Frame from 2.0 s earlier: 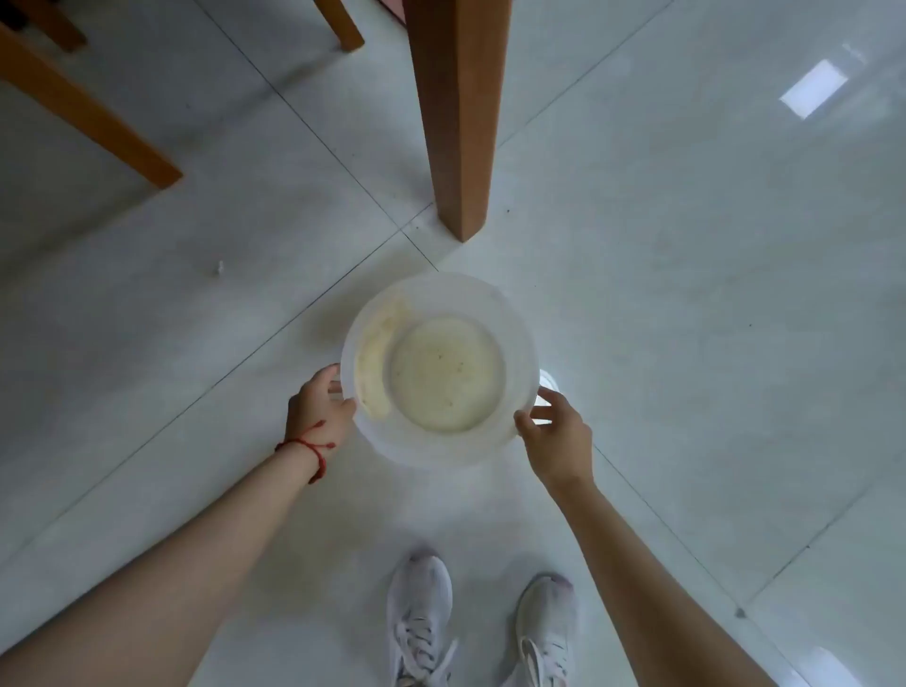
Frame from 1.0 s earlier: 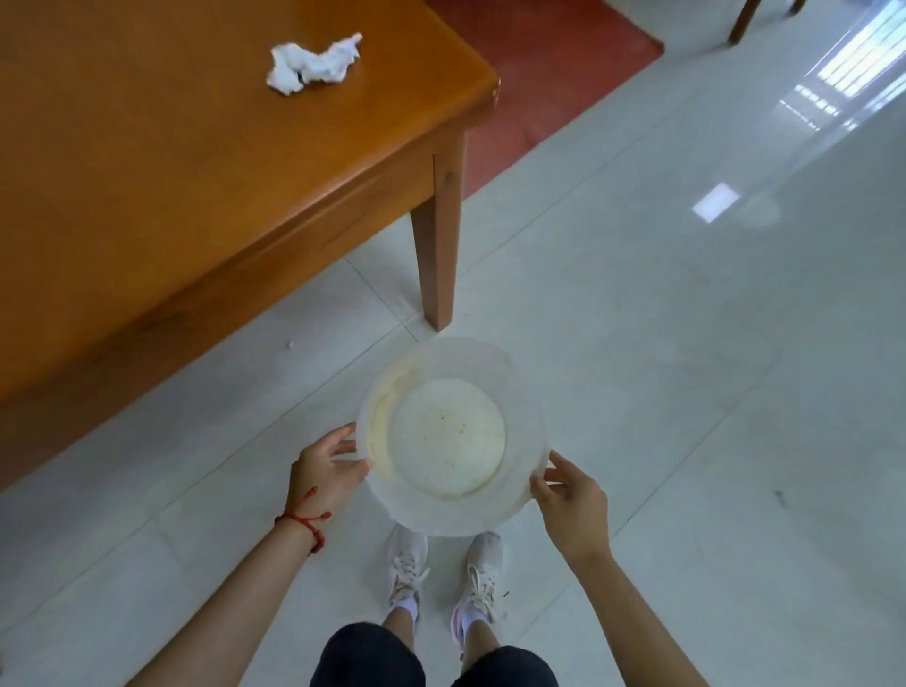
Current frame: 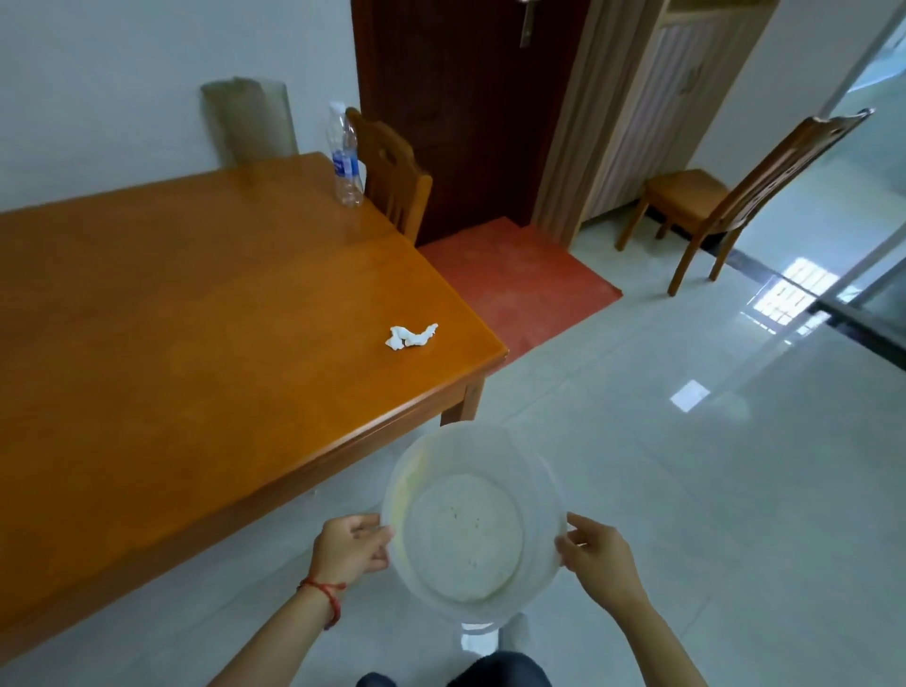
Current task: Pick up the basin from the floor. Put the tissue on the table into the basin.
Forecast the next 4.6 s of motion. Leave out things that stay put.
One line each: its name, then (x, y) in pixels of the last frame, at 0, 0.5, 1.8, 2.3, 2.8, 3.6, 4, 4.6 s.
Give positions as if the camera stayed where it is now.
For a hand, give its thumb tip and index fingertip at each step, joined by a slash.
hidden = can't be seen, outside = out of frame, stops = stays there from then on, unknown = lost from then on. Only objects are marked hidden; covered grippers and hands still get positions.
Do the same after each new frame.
translucent plastic basin: (474, 521) (490, 470) (482, 453) (477, 454) (485, 460) (634, 465) (733, 440) (688, 332)
crumpled white tissue: (411, 337) (411, 337) (400, 336) (425, 354) (482, 452) (626, 454) (729, 431) (687, 327)
left hand: (391, 529)/(383, 524) (426, 514)/(416, 512) (437, 511)/(428, 506) (432, 507)/(421, 504) (436, 506)/(439, 502) (570, 474)/(560, 466) (667, 436)/(659, 427) (633, 331)/(636, 326)
right hand: (561, 544)/(544, 520) (561, 450)/(543, 441) (412, 338)/(408, 328) (444, 357)/(438, 352) (522, 407)/(514, 396) (710, 469)/(701, 458) (816, 461)/(808, 453) (751, 341)/(748, 339)

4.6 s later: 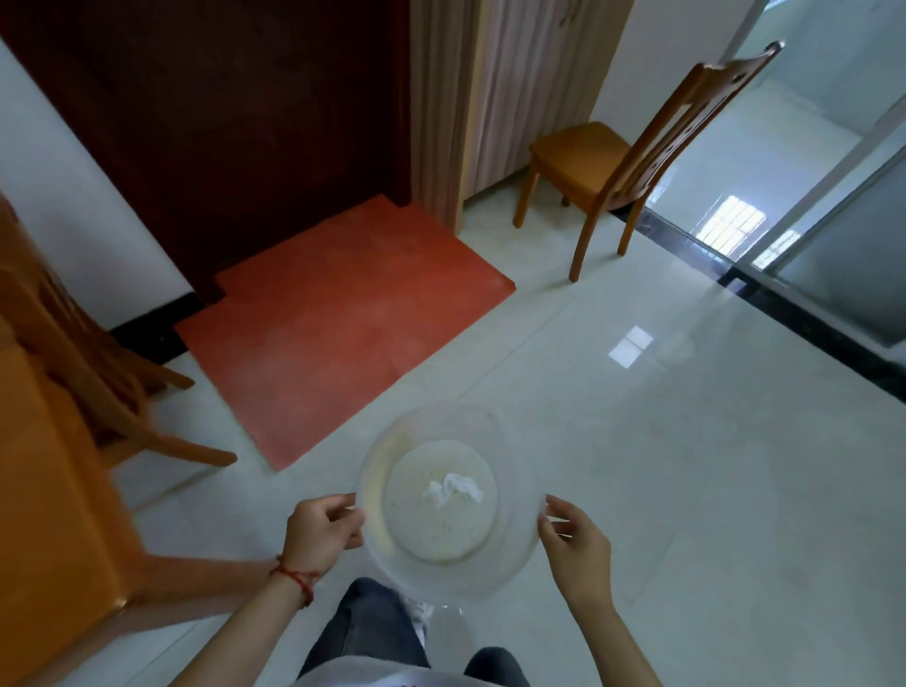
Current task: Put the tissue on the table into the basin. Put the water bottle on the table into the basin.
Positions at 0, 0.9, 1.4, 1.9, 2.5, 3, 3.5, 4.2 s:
translucent plastic basin: (450, 501) (338, 255) (241, 201) (164, 171) (129, 165) (117, 186) (116, 192) (115, 194)
crumpled white tissue: (453, 489) (338, 250) (244, 198) (165, 169) (124, 163) (113, 185) (109, 192) (106, 195)
left hand: (361, 514)/(370, 499) (281, 303)/(286, 308) (201, 250)/(203, 232) (131, 214)/(133, 218) (143, 202)/(141, 208) (143, 222)/(139, 230) stops
right hand: (542, 512)/(544, 498) (398, 232)/(386, 217) (289, 174)/(276, 165) (201, 135)/(184, 130) (128, 124)/(113, 129) (103, 146)/(87, 152) outside outside

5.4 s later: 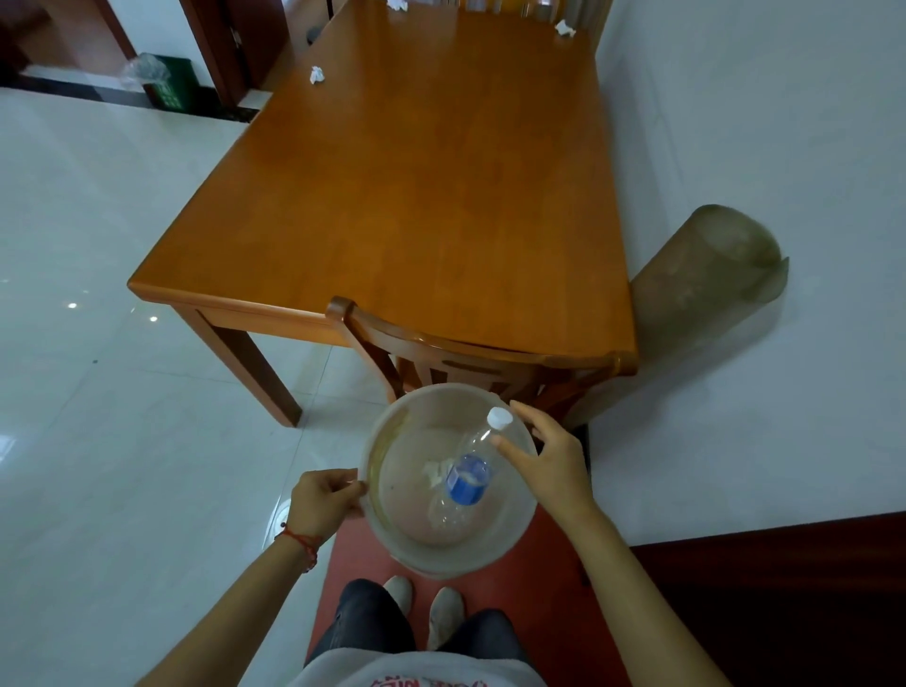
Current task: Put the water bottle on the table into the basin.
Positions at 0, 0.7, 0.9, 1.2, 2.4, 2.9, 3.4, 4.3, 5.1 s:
translucent plastic basin: (449, 480) (349, 515) (274, 525) (130, 559) outside outside outside (56, 158) (141, 75)
crumpled white tissue: (443, 475) (380, 501) (303, 505) (160, 527) outside outside outside (70, 160) hidden
clear water bottle with blue label: (471, 473) (363, 502) (298, 509) (174, 536) outside outside outside (97, 193) (169, 111)
left hand: (365, 483)/(369, 475) (260, 560)/(266, 545) (180, 582)/(188, 567) (21, 643)/(31, 626) outside outside outside outside/(10, 160) (101, 67)/(109, 69)
right hand: (491, 435)/(509, 399) (432, 488)/(427, 460) (358, 488)/(350, 461) (212, 497)/(220, 469) outside outside outside (99, 151)/(121, 148) (173, 77)/(190, 78)

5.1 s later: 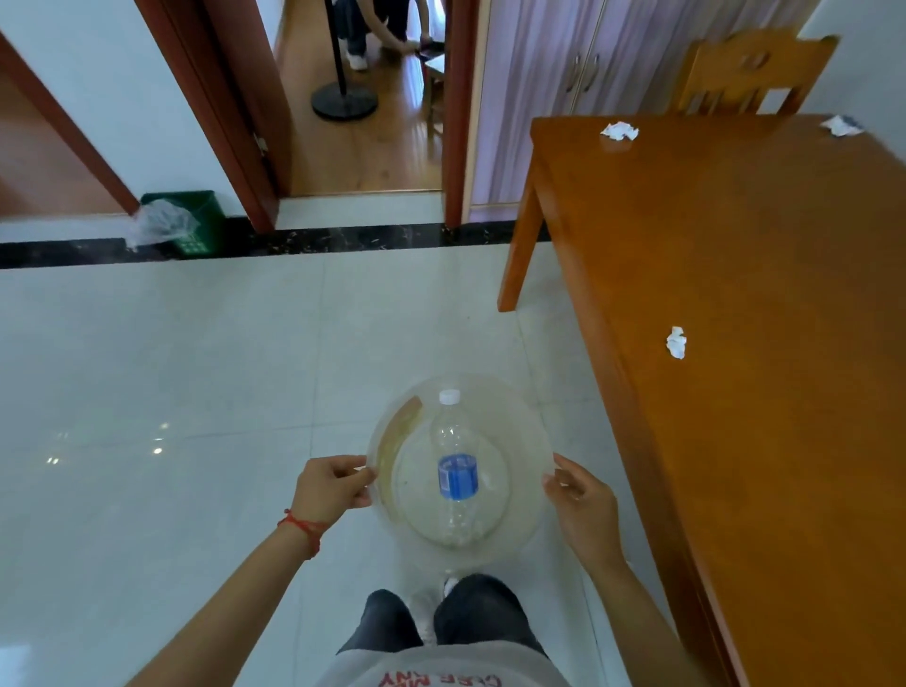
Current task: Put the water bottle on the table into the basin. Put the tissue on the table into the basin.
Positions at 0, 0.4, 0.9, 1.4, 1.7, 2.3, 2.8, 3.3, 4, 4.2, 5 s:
translucent plastic basin: (460, 472) (478, 380) (488, 348) (523, 362) (536, 368) (540, 366) (544, 359) (537, 357) (467, 317) (443, 306) (378, 224)
clear water bottle with blue label: (456, 469) (473, 377) (488, 342) (523, 358) (539, 365) (545, 360) (549, 352) (541, 352) (469, 312) (444, 301) (378, 221)
small crumpled white tissue: (677, 341) (677, 341) (677, 341) (677, 341) (677, 341) (677, 341) (655, 328) hidden hidden hidden hidden
left hand: (372, 471)/(377, 461) (402, 370)/(406, 364) (429, 315)/(434, 314) (481, 315)/(485, 316) (491, 320)/(498, 323) (493, 317)/(501, 320) (500, 309)/(503, 317) (484, 315)/(498, 315) (404, 302)/(412, 302) (381, 298)/(385, 297) (324, 224)/(327, 226)
right hand: (545, 477)/(552, 454) (547, 394)/(553, 381) (549, 378)/(562, 371) (569, 412)/(582, 407) (582, 416)/(597, 417) (671, 341)/(694, 340) (654, 331)/(663, 326) (581, 348)/(606, 357) (532, 325)/(535, 322) (505, 309)/(510, 305) (431, 217)/(436, 216)

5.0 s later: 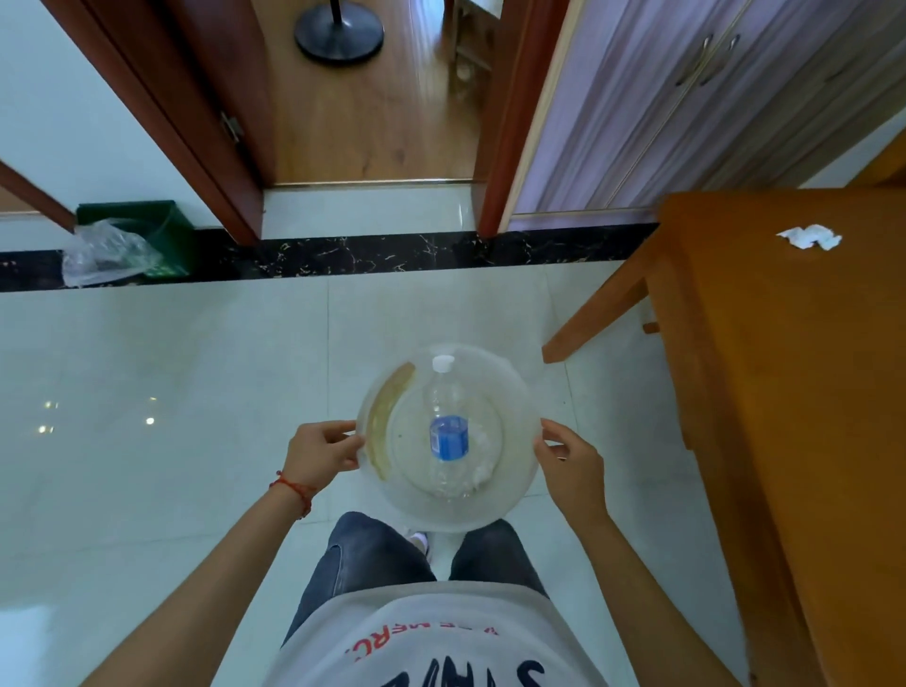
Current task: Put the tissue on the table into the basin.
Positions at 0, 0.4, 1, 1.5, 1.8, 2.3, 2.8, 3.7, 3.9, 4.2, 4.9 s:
translucent plastic basin: (449, 436) (440, 334) (489, 196) (553, 131) (587, 104) (654, 100) (713, 119) (735, 148) (735, 149) (734, 149) (740, 137)
clear water bottle with blue label: (449, 431) (439, 329) (490, 191) (556, 128) (591, 101) (658, 98) (718, 120) (742, 149) (741, 149) (741, 150) (747, 139)
crumpled white tissue: (810, 237) (810, 237) (810, 237) (810, 237) (810, 237) (810, 237) (810, 237) (810, 237) (813, 237) (804, 244) (706, 161)
left hand: (363, 438)/(364, 425) (357, 329)/(361, 322) (421, 177)/(426, 175) (501, 99)/(515, 93) (548, 67)/(555, 63) (632, 59)/(631, 57) (707, 77)/(707, 87) (751, 97)/(753, 109) (748, 96)/(751, 109) (746, 95)/(749, 107) (739, 84)/(740, 96)
right hand: (538, 437)/(540, 420) (519, 333)/(524, 323) (560, 203)/(560, 212) (613, 163)/(610, 163) (630, 144)/(634, 142) (687, 145)/(691, 152) (736, 161)/(742, 167) (810, 181)/(822, 201) (824, 206)/(846, 227) (821, 219)/(827, 234) (788, 107)/(818, 123)

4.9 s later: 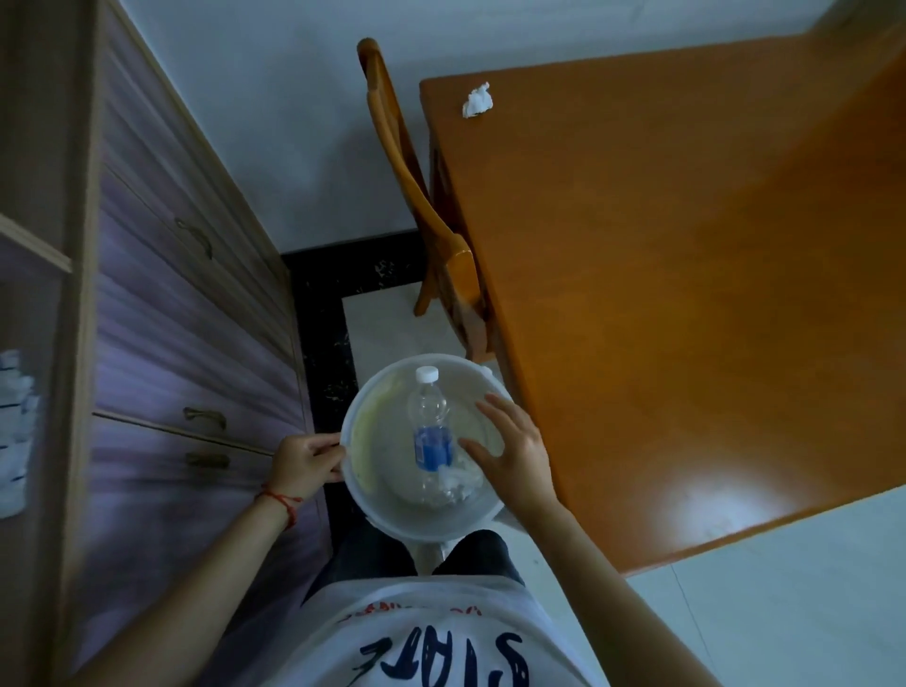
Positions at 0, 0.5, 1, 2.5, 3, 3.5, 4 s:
translucent plastic basin: (429, 448) (384, 433) (324, 344) (290, 133) (289, 96) (281, 65) (294, 53)
clear water bottle with blue label: (432, 439) (385, 425) (325, 342) (292, 131) (291, 94) (284, 64) (294, 53)
crumpled white tissue: (456, 484) (429, 454) (372, 374) (324, 169) (319, 134) (314, 104) (328, 92)
left hand: (343, 451)/(351, 442) (298, 457)/(306, 453) (239, 361)/(246, 358) (226, 127)/(229, 132) (229, 83)/(233, 90) (223, 56)/(225, 64) (236, 45)/(238, 55)
right hand: (461, 438)/(476, 396) (467, 404)/(467, 392) (404, 319)/(408, 310) (348, 123)/(354, 124) (342, 100)/(346, 92) (338, 61)/(342, 58) (354, 42)/(362, 48)

